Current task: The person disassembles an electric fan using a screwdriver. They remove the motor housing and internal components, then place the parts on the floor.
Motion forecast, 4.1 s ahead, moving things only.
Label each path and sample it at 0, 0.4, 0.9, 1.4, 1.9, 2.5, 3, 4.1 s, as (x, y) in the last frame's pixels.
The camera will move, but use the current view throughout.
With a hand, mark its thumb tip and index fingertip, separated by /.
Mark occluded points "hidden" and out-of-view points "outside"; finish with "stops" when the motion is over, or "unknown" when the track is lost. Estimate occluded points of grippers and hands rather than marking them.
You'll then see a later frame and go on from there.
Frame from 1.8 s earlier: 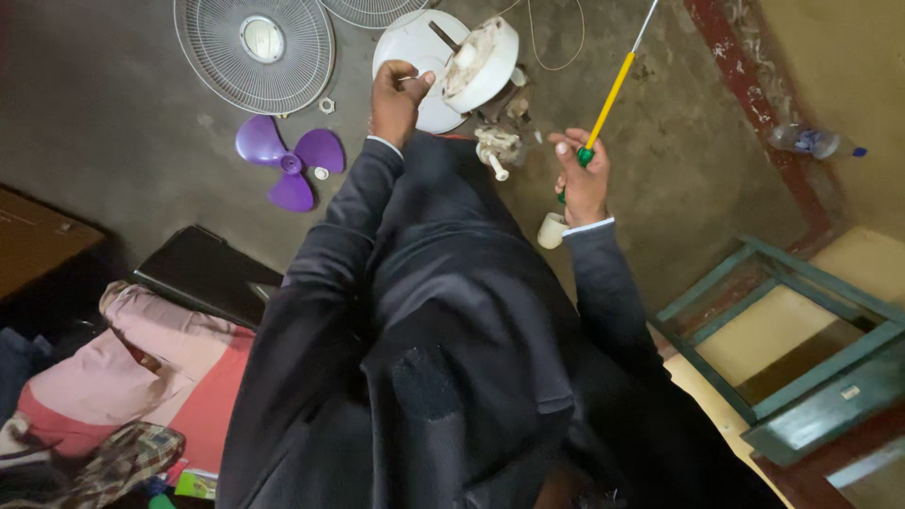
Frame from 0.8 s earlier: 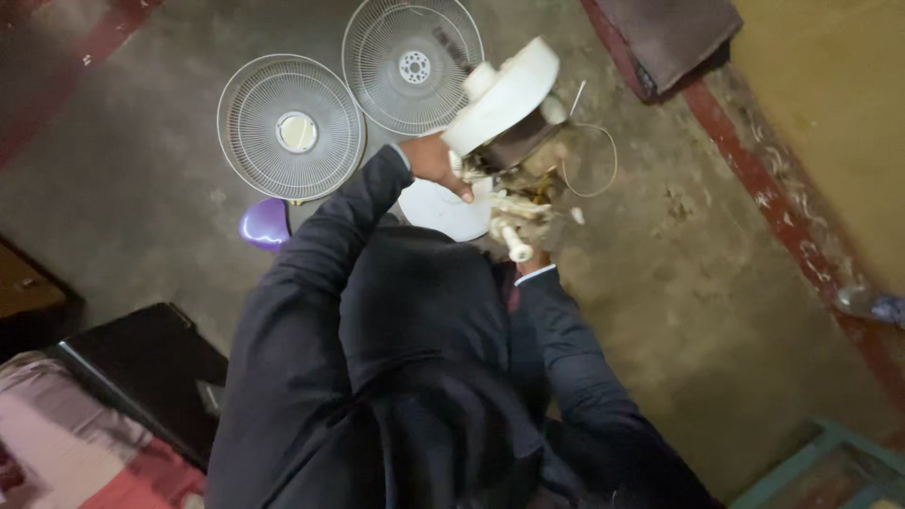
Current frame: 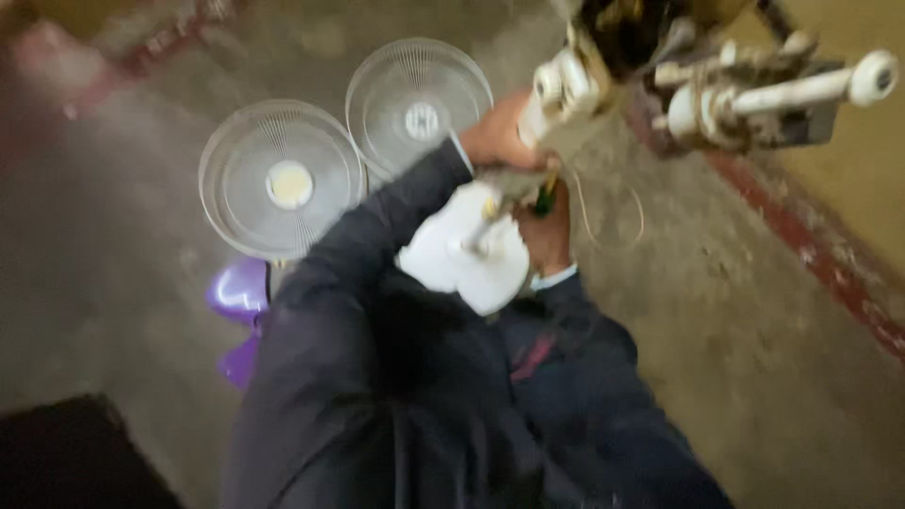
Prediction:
yellow screwdriver with green handle: (547, 184) (545, 190) hidden hidden hidden (659, 189) (795, 218) (900, 186)
white pedestal fan with exposed motor: (552, 110) (550, 123) (547, 143) (550, 145) (570, 149) (598, 147) (598, 147) (642, 164)
left hand: (552, 164)/(568, 99) (562, 164)/(563, 112) (580, 155)/(549, 112) (596, 169)/(526, 122) (606, 174)/(543, 127) (535, 218)/(486, 168) (510, 395)/(433, 391) (638, 84)/(643, 50)
right hand: (510, 203)/(535, 177) (494, 202)/(550, 180) (507, 199)/(529, 178) (526, 192)/(537, 157) (537, 193)/(549, 165) (612, 208)/(630, 196) (696, 217)/(734, 199) (786, 180)/(834, 156)

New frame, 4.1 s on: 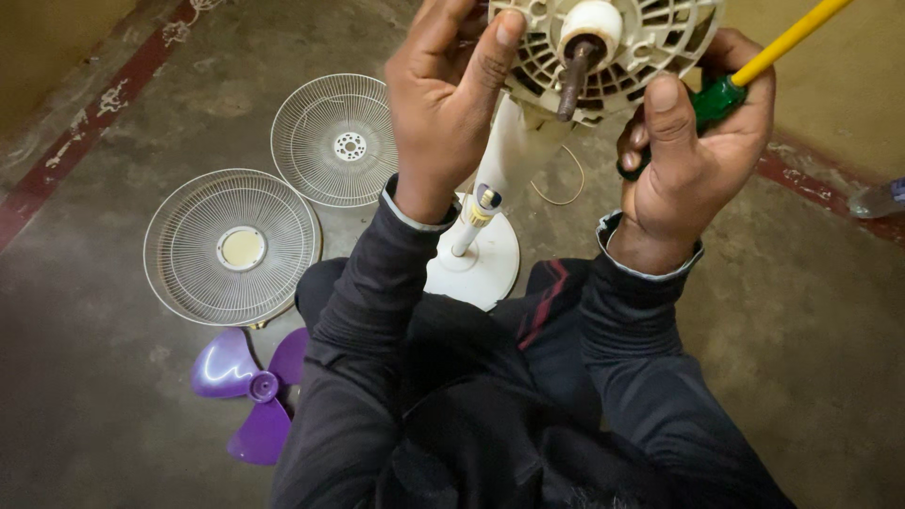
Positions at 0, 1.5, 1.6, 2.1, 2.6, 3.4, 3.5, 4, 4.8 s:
yellow screwdriver with green handle: (764, 59) (767, 58) (767, 58) (765, 57) (763, 57) (765, 55) (764, 55) (767, 58) (744, 136)
white pedestal fan with exposed motor: (544, 106) (535, 105) (535, 106) (537, 107) (537, 106) (538, 107) (537, 107) (543, 110) (527, 149)
left hand: (513, 32)/(509, 2) (512, 31)/(515, 9) (512, 32)/(514, 8) (510, 27)/(516, 9) (509, 28)/(516, 8) (505, 28)/(512, 12) (505, 29)/(512, 13) (507, 37)/(506, 15) (363, 159)/(344, 138)
right hand: (671, 83)/(706, 51) (674, 79)/(709, 50) (674, 80)/(710, 51) (673, 79)/(709, 54) (673, 77)/(712, 52) (669, 78)/(708, 53) (669, 78)/(710, 53) (672, 86)/(708, 56) (654, 161)/(677, 143)

